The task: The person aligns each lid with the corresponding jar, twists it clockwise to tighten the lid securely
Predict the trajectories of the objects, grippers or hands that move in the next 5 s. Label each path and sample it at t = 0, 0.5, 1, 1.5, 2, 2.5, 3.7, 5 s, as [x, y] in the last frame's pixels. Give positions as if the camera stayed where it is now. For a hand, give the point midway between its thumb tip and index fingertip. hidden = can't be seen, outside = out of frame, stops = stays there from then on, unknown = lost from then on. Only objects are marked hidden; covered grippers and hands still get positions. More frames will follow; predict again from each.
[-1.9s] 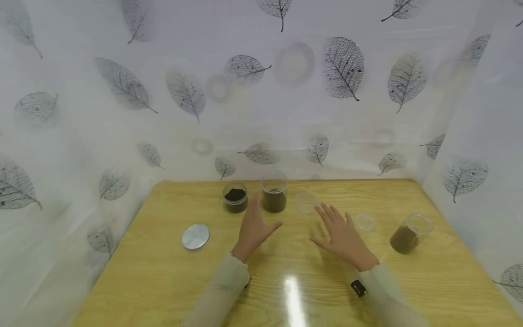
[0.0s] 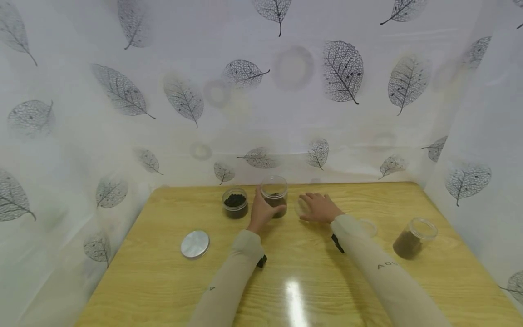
wide clear jar with dark contents: [275, 196] [276, 198] [276, 198] [276, 198] [277, 199] [278, 200] [277, 206] [281, 227]
large translucent plastic lid: [307, 206] [308, 207] [308, 207] [308, 207] [308, 207] [309, 208] [317, 214] [327, 225]
left hand: [273, 194] [275, 196] [276, 196] [277, 196] [277, 197] [277, 197] [278, 207] [279, 229]
right hand: [300, 207] [302, 208] [304, 209] [304, 209] [304, 209] [305, 209] [313, 213] [323, 225]

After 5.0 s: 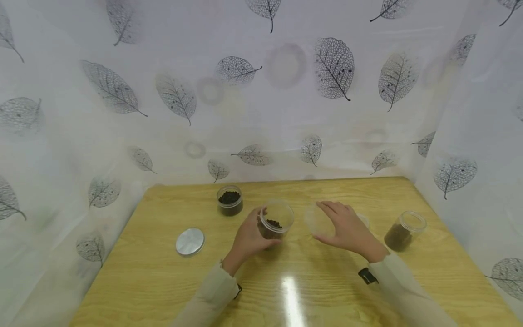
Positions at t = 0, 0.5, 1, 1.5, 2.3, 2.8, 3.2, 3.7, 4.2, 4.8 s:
wide clear jar with dark contents: [275, 223] [278, 230] [281, 238] [284, 244] [286, 248] stops
large translucent plastic lid: [320, 220] [321, 224] [317, 228] [306, 239] [297, 244] stops
left hand: [273, 225] [275, 234] [279, 241] [281, 248] [283, 252] stops
right hand: [316, 220] [315, 224] [311, 228] [301, 238] [293, 244] [292, 245] [292, 247] [292, 246] [293, 248] [298, 246]

